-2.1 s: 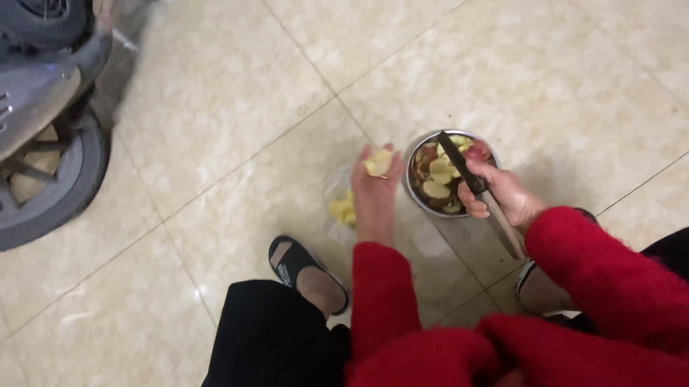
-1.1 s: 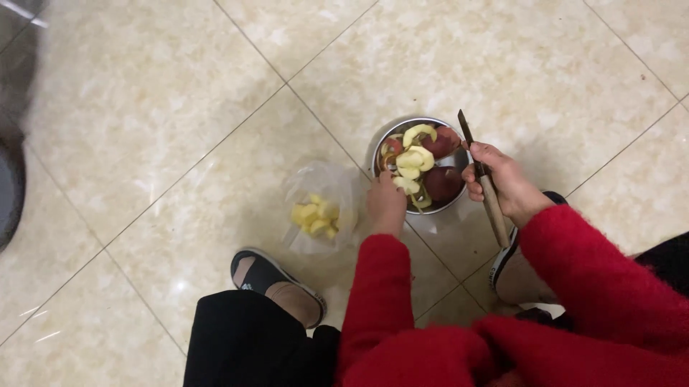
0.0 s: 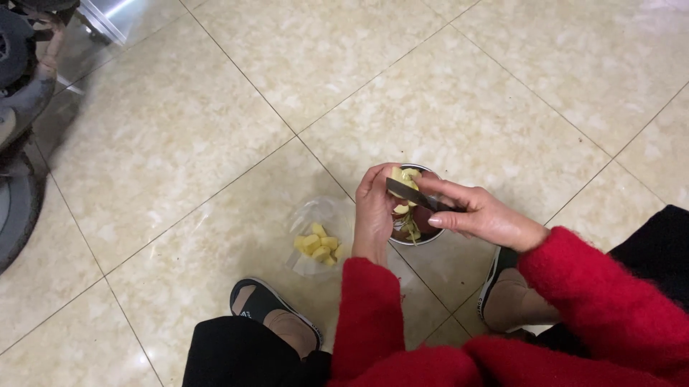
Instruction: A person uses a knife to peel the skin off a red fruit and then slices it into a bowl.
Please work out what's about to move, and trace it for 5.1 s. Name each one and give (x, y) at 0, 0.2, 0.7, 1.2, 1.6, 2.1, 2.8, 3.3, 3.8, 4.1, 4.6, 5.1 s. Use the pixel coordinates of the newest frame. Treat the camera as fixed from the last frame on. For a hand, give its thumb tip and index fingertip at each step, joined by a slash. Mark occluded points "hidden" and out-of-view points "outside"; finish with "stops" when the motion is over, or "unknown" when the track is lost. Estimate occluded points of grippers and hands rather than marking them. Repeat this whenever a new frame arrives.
knife with wooden handle: (436, 205) (442, 211) (441, 208) (441, 203) (439, 199) (429, 196) (436, 237) (452, 216) (455, 203) (451, 208) (442, 196) (442, 194)
peeled yellow fruit wedge: (402, 181) (404, 179) (407, 179) (411, 186) (412, 190) (405, 201) (317, 231) hidden hidden hidden hidden hidden
peeled yellow fruit wedge: (397, 199) (397, 199) (397, 199) (397, 199) (397, 199) (397, 199) (397, 199) (397, 199) (400, 194) (398, 168) (407, 159) (406, 155)
left hand: (388, 168)/(395, 165) (393, 162)/(401, 159) (394, 161)/(407, 160) (404, 158)/(417, 159) (400, 159)/(415, 160) (394, 165)/(402, 147) (302, 222)/(301, 226) (392, 204)/(385, 190) (403, 206)/(393, 200) (398, 165)/(397, 154) (409, 154)/(410, 145) (405, 150)/(404, 142)
right hand: (430, 220)/(412, 178) (431, 228)/(413, 181) (431, 227)/(417, 182) (440, 217)/(422, 186) (430, 216)/(417, 173) (419, 212)/(406, 165) (417, 217)/(419, 224) (439, 188)/(436, 194) (445, 178)/(439, 176) (433, 194)/(423, 166) (423, 211)/(417, 160) (431, 209)/(424, 160)

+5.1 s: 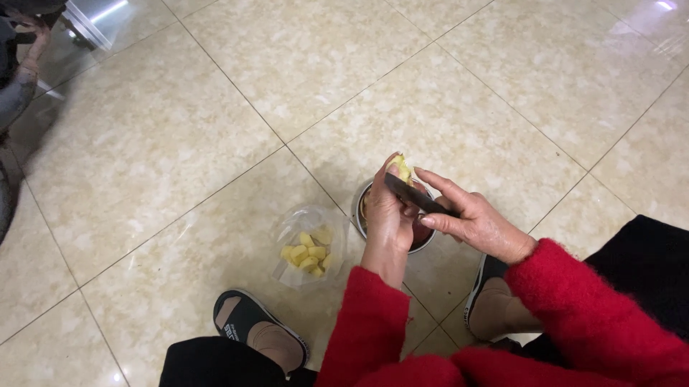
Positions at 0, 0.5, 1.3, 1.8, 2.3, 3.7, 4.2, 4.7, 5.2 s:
knife with wooden handle: (435, 209) (436, 209) (437, 203) (438, 200) (442, 199) (447, 228) (445, 227) (432, 222) (429, 220)
peeled yellow fruit wedge: (399, 170) (403, 174) (409, 178) (413, 184) (407, 199) hidden hidden hidden hidden
left hand: (398, 164)/(397, 156) (401, 165)/(402, 157) (405, 169)/(409, 161) (406, 171)/(414, 160) (407, 179)/(417, 170) (397, 228)/(383, 214) (405, 230)/(385, 217) (410, 229)/(394, 208) (407, 221)/(384, 204)
right hand: (424, 223)/(417, 175) (419, 223)/(412, 170) (428, 216)/(418, 179) (430, 214)/(422, 171) (436, 205)/(422, 169) (434, 200)/(434, 202) (425, 205)/(440, 192) (411, 209)/(421, 187) (411, 206)/(424, 189)

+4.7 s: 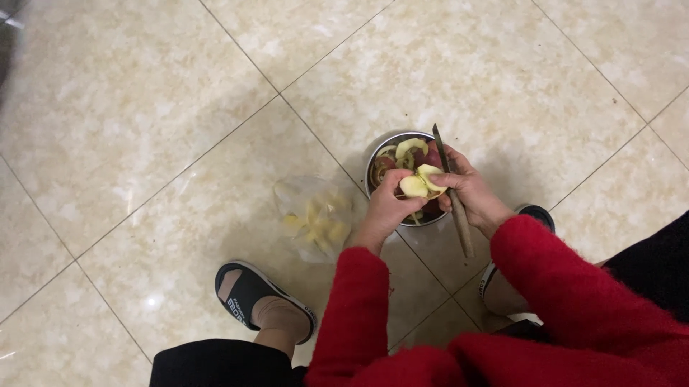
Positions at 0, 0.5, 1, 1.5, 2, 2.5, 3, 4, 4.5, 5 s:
knife with wooden handle: (453, 191) (448, 187) (450, 181) (436, 194) (448, 188) (446, 190) (452, 202) (447, 218) (397, 234) (355, 197)
peeled yellow fruit wedge: (413, 187) (407, 183) (395, 175) (400, 155) (417, 153) (414, 178) (414, 183) (293, 208) (278, 225) (292, 197)
peeled yellow fruit wedge: (431, 181) (433, 173) hidden hidden hidden hidden hidden (401, 182) stops
left hand: (426, 202)/(408, 174) (423, 191)/(396, 169) (405, 187)/(389, 159) (393, 169)/(392, 138) (407, 171)/(413, 137) (404, 182)/(413, 144) (403, 189)/(415, 152) (287, 216)/(284, 203) (273, 231)/(270, 222) (307, 223)/(303, 211)
right hand: (429, 177)/(442, 148) (428, 171)/(445, 148) (433, 158)/(455, 139) (414, 209)/(404, 149) (431, 206)/(424, 160) (439, 205)/(425, 164) (445, 201)/(427, 165) (427, 196)/(432, 200) (332, 226)/(351, 177) (346, 206)/(339, 159)

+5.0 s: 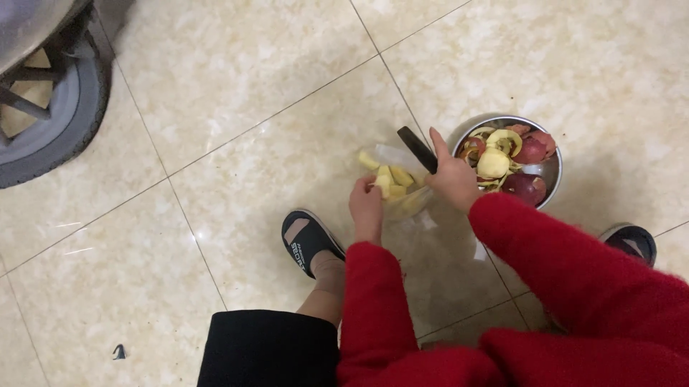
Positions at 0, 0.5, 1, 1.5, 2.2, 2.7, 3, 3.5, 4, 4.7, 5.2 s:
knife with wooden handle: (439, 172) (513, 162) (500, 168) (491, 174) (521, 193) (519, 180) (527, 177) (535, 183) (554, 187) (665, 239) (662, 233)
peeled yellow fruit wedge: (490, 167) (493, 161) (486, 176) (475, 186) (483, 177) (484, 174) (479, 180) (463, 180) (485, 138) (591, 145) (588, 159)
left hand: (377, 190)/(375, 177) (382, 184)/(370, 181) (473, 195)/(470, 194) (474, 201)/(463, 190) (494, 179)/(469, 181) (491, 174)/(477, 160) (481, 176)/(476, 160) (452, 175)/(469, 166) (469, 144)/(476, 129) (555, 155)/(588, 147) (554, 163)/(573, 144)
right hand: (428, 179)/(431, 129) (492, 163)/(507, 126) (481, 178)/(487, 131) (474, 188)/(480, 146) (501, 171)/(517, 132) (500, 177)/(522, 124) (509, 171)/(525, 124) (517, 168)/(525, 135) (536, 183)/(538, 124) (607, 252)/(632, 174) (628, 255)/(626, 177)

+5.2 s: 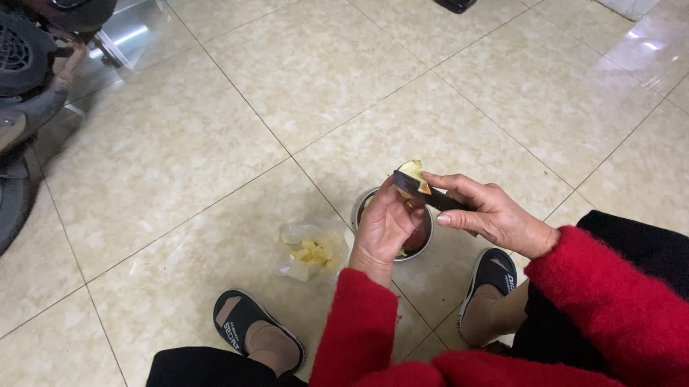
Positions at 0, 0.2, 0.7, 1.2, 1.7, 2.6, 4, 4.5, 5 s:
knife with wooden handle: (448, 204) (445, 203) (447, 211) (445, 202) (443, 194) (433, 215) (448, 225) (441, 222) (454, 218)
peeled yellow fruit wedge: (410, 178) (410, 183) (407, 184) (412, 188) (413, 192) (387, 207) hidden hidden hidden
peeled yellow fruit wedge: hidden hidden hidden hidden hidden hidden hidden (386, 216) (402, 192)
left hand: (396, 185)/(401, 172) (396, 186)/(402, 170) (392, 190)/(403, 167) (397, 194)/(406, 172) (400, 191)/(411, 169) (386, 208)/(386, 194) (387, 242)/(383, 234) (394, 227)/(379, 215) (392, 184)/(398, 173)
right hand: (438, 220)/(424, 180) (443, 217)/(423, 181) (437, 226)/(420, 180) (435, 217)/(423, 178) (427, 213)/(419, 167) (422, 200)/(406, 190) (437, 206)/(432, 206) (433, 200)/(426, 192) (446, 204)/(431, 183)

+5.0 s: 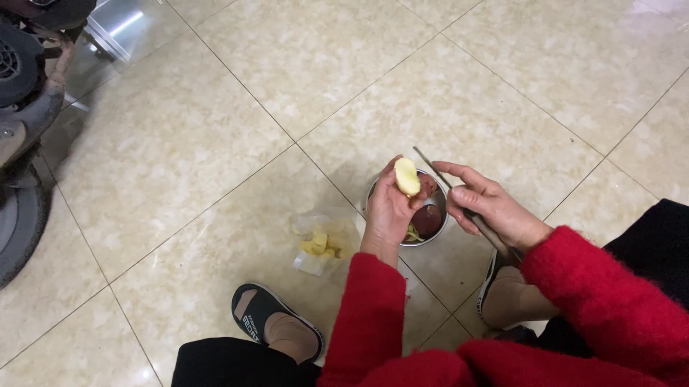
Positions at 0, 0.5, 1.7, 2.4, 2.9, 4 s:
knife with wooden handle: (463, 204) (439, 210) (439, 207) (443, 193) (448, 189) (433, 240)
peeled yellow fruit wedge: (407, 176) (406, 171) (410, 172) (413, 185) (411, 191) (323, 246)
left hand: (395, 169)/(402, 156) (392, 162)/(417, 152) (392, 165)/(426, 158) (401, 170)/(425, 159) (407, 167)/(424, 168) (320, 242)/(314, 235)
right hand: (454, 190)/(437, 167) (422, 223)/(416, 172) (427, 218)/(416, 169) (423, 204)/(415, 163) (434, 199)/(425, 163) (413, 220)/(417, 216)

